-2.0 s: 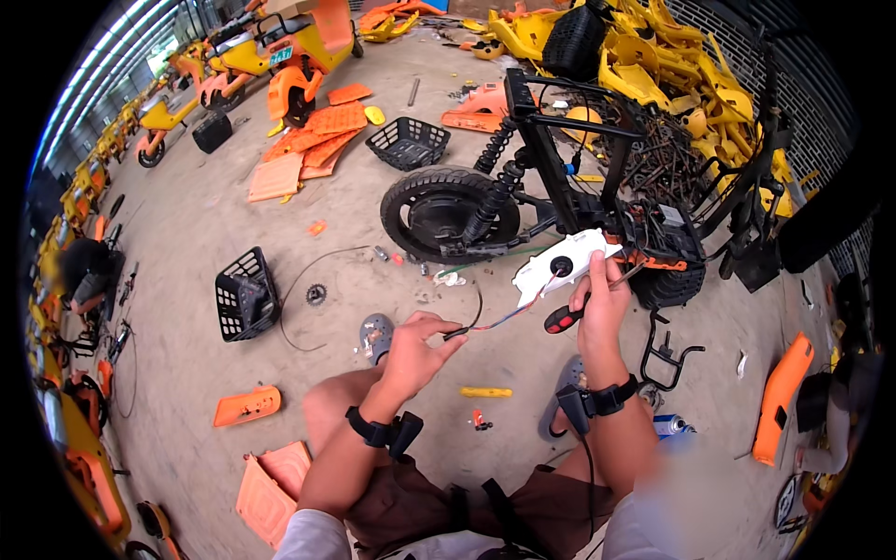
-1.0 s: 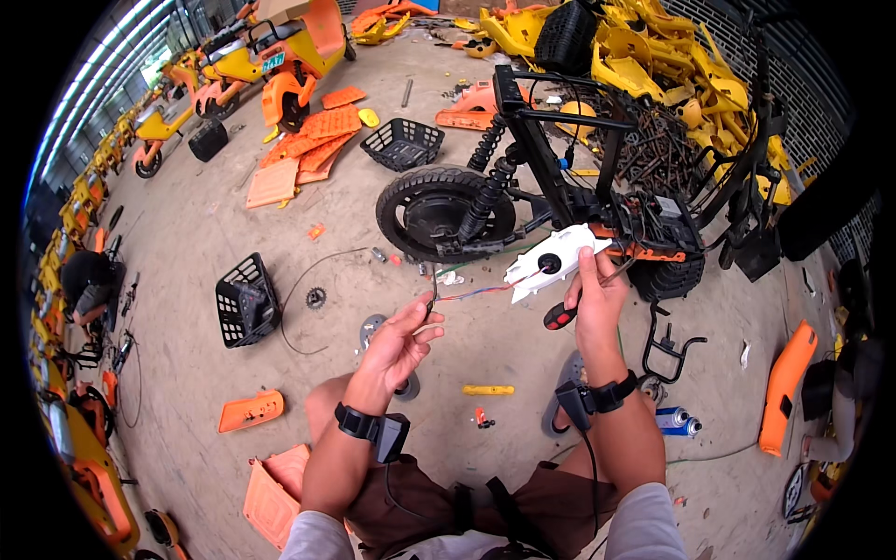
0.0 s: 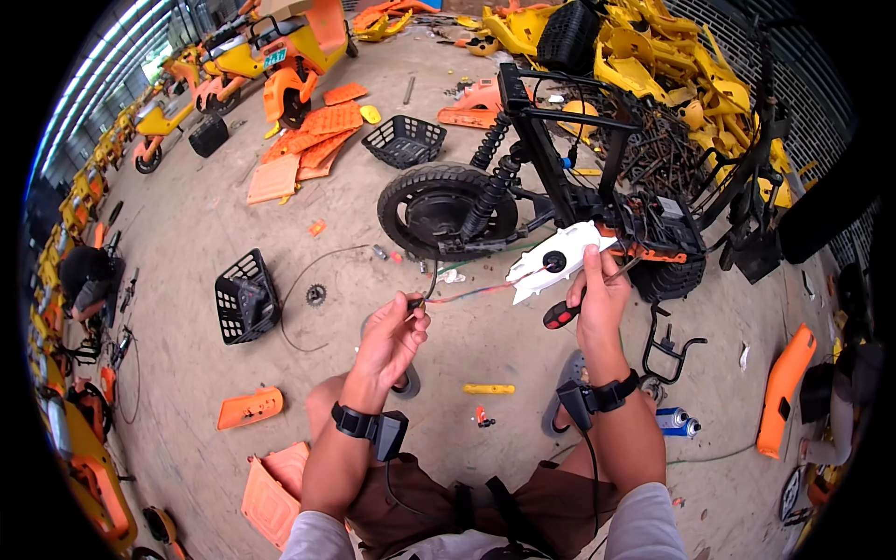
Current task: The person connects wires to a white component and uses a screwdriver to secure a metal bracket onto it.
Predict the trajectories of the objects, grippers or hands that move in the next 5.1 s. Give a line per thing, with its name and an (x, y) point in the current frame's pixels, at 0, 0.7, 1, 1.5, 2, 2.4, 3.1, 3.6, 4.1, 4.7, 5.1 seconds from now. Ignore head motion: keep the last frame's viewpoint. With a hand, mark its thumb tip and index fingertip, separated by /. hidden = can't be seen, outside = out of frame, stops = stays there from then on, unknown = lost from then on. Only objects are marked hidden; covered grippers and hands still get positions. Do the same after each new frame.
left hand: (397, 293)/(419, 296) (434, 313)/(445, 307) (450, 331)/(447, 318) (446, 334)/(437, 327) (447, 323)/(451, 316) (449, 327)/(449, 313) (439, 329)/(453, 318) (467, 350)/(484, 371) (483, 378)/(499, 362) (464, 328)/(470, 326) (464, 318)/(474, 319)

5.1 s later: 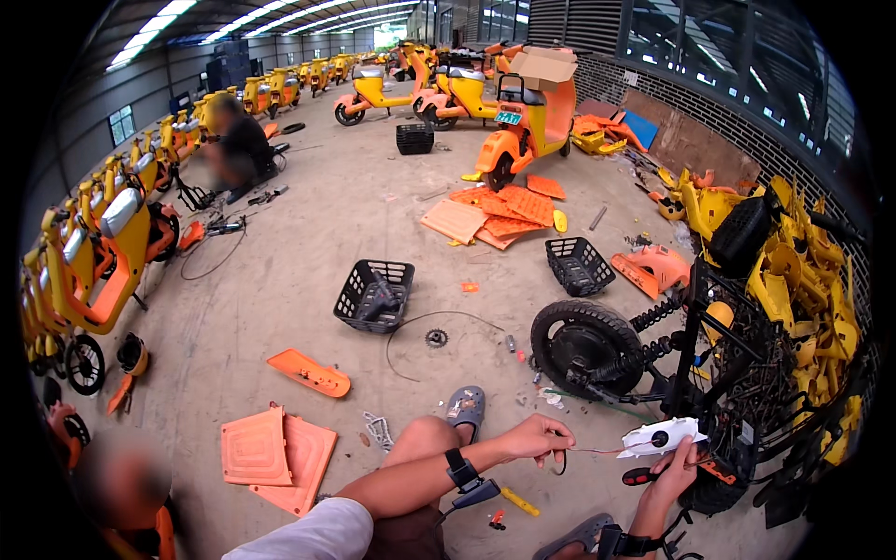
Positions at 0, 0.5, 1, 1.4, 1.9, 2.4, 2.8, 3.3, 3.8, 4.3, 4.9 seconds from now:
white plastic component with attached wires: (659, 437) (655, 435) (658, 436) (642, 431) (644, 430) (641, 432) (608, 441) (582, 447) (588, 435) (568, 410) (554, 402)
screwdriver with black and red handle: (647, 473) (644, 472) (642, 475) (633, 474) (637, 475) (632, 474) (611, 479) (592, 481) (616, 479) (616, 481) (595, 477)
left hand: (571, 439)/(574, 444) (565, 416)/(563, 404) (570, 453)/(553, 456) (554, 458)/(549, 454) (548, 461)/(545, 455) (539, 443)/(552, 418) (578, 436)/(582, 412) (580, 449)/(588, 436) (587, 431)/(592, 416) (568, 406)/(575, 393) (548, 387)/(563, 378)
right hand: (689, 438)/(676, 437) (686, 436)/(671, 444) (689, 437)/(673, 440) (668, 433)/(658, 434) (675, 431)/(663, 429) (672, 432)/(663, 428) (635, 433)/(629, 427) (608, 433)/(604, 425) (656, 446)/(645, 443) (635, 447)/(625, 448) (610, 452)/(595, 440)

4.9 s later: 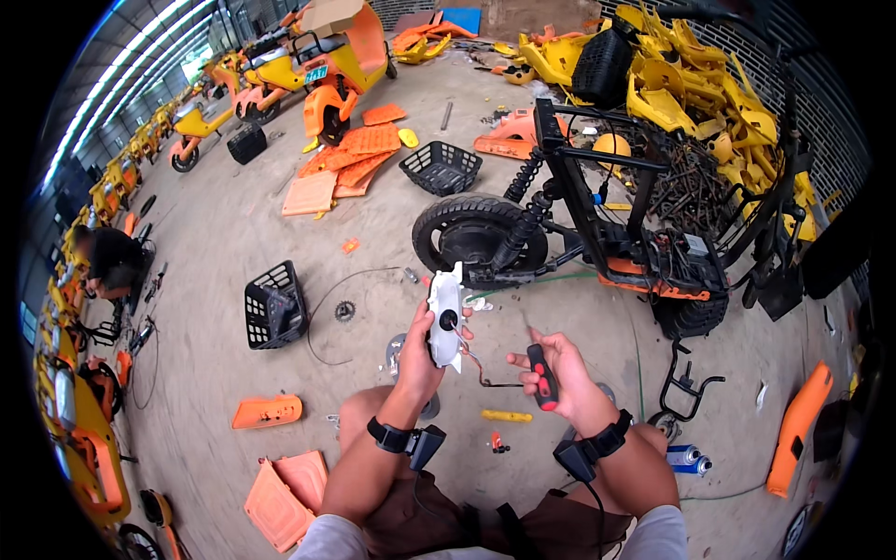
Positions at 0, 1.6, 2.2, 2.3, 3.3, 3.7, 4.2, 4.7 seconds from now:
white plastic component with attached wires: (447, 319) (425, 327) (429, 331) (430, 332) (432, 331) (424, 330) (418, 331) (426, 340)
screwdriver with black and red handle: (540, 371) (504, 374) (507, 374) (507, 374) (510, 376) (513, 369) (510, 375) (517, 377)
left hand: (428, 310)/(445, 291) (405, 302)/(426, 307) (414, 304)/(434, 303) (416, 304)/(435, 303) (428, 303)/(435, 300) (415, 306)/(427, 298) (396, 299)/(431, 315) (413, 306)/(446, 318)
right hand: (538, 339)/(520, 333) (497, 386)/(489, 357) (500, 382)/(491, 356) (500, 383)/(491, 356) (502, 386)/(495, 362) (505, 383)/(497, 361) (503, 383)/(494, 361) (511, 388)/(500, 366)

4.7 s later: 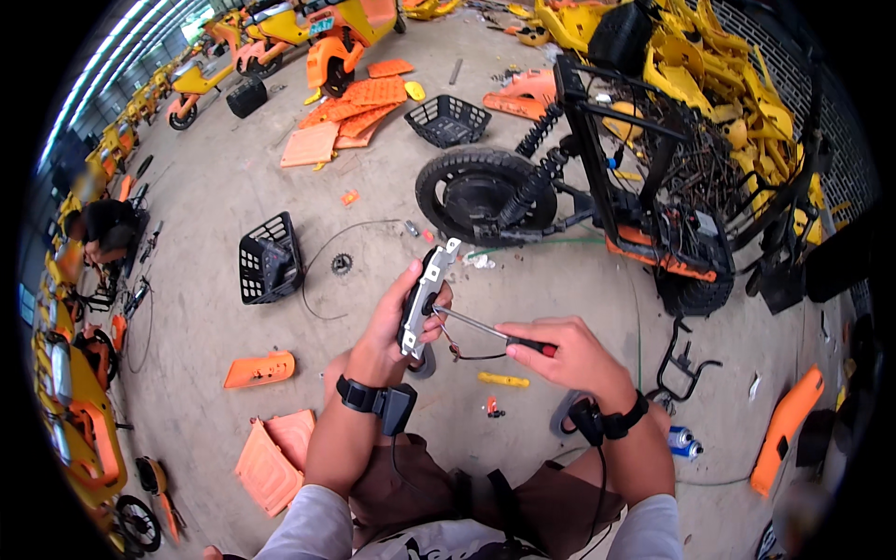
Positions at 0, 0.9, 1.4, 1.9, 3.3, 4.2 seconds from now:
white plastic component with attached wires: (426, 297) (422, 301) (414, 296) (412, 296) (427, 297) (445, 294)
screwdriver with black and red handle: (522, 342) (517, 380) (503, 373) (527, 325) (509, 333) (528, 335)
left hand: (413, 260)/(448, 273) (420, 261)/(437, 286) (403, 251)/(443, 260) (397, 254)/(436, 259) (422, 259)/(427, 252) (454, 263)/(450, 248)
right hand: (515, 353)/(504, 328) (503, 352)/(478, 349) (496, 344)/(466, 347) (525, 300)/(504, 289) (497, 345)/(493, 316) (524, 348)/(517, 326)

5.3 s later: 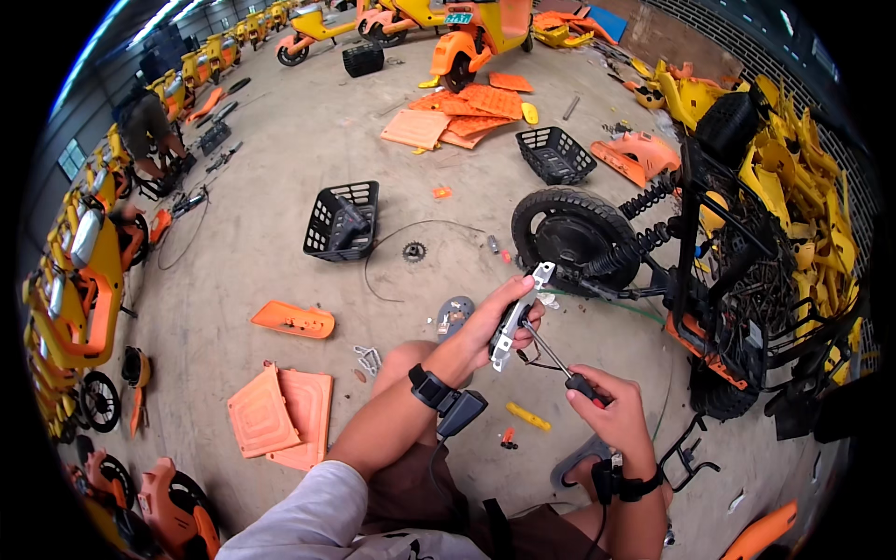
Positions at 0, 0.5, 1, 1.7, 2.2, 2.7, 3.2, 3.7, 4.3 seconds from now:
screwdriver with black and red handle: (580, 384) (575, 384) (573, 399) (571, 392) (578, 417) (571, 394) (565, 416) (564, 392) (564, 408)
left hand: (527, 274)/(540, 295) (524, 272)/(542, 299) (523, 270)/(546, 291) (525, 275)/(542, 296) (531, 284)/(547, 304) (533, 283)/(543, 304) (538, 285)/(545, 307) (538, 284)/(527, 324) (545, 291)/(538, 316)
right hand: (574, 395)/(576, 372) (571, 394)/(568, 377) (574, 389)/(560, 377) (564, 396)/(569, 371) (574, 392)/(556, 385) (563, 397)/(572, 373) (563, 393)/(545, 386) (559, 396)/(569, 374) (561, 391)/(553, 385)

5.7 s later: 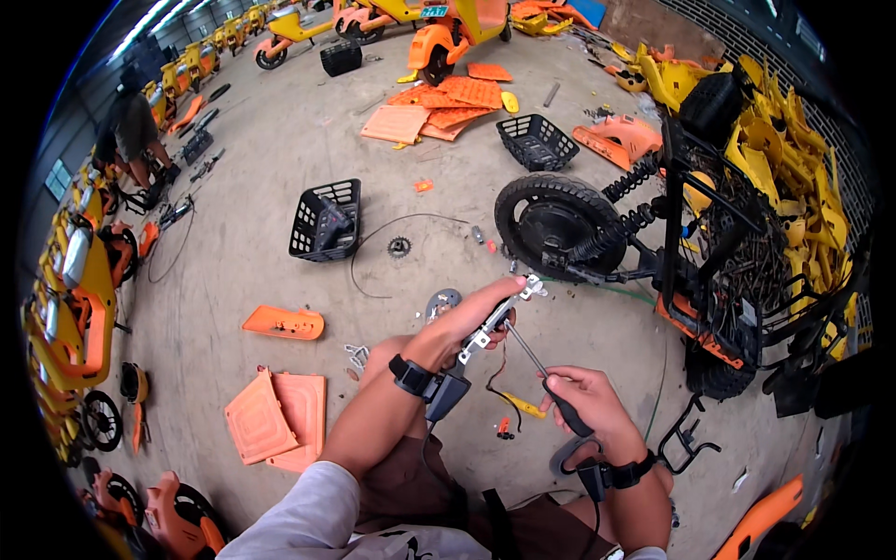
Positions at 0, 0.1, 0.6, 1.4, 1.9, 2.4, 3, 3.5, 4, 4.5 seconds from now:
white plastic component with attached wires: (498, 316) (490, 322) (515, 317) (523, 314) (516, 304) (512, 309) (493, 311) (517, 324) (521, 316) (521, 309)
screwdriver with black and red handle: (561, 400) (558, 378) (578, 395) (581, 372) (604, 353) (600, 349) (592, 354) (597, 364) (597, 357) (596, 354)
left hand: (519, 278)/(528, 301) (520, 279)/(527, 301) (547, 304)/(538, 293) (546, 294)/(539, 285) (538, 279)/(533, 276) (539, 286)/(533, 281) (512, 273)/(519, 290) (546, 325)/(533, 297) (544, 308)/(538, 290) (538, 305)/(534, 284)
right hand: (552, 379)/(541, 376) (548, 382)/(549, 369) (568, 372)/(560, 369) (576, 393)/(583, 341) (641, 334)/(620, 319) (630, 334)/(619, 333) (593, 366)/(600, 357) (614, 350)/(612, 345) (615, 346)/(615, 343) (618, 340)/(616, 338)

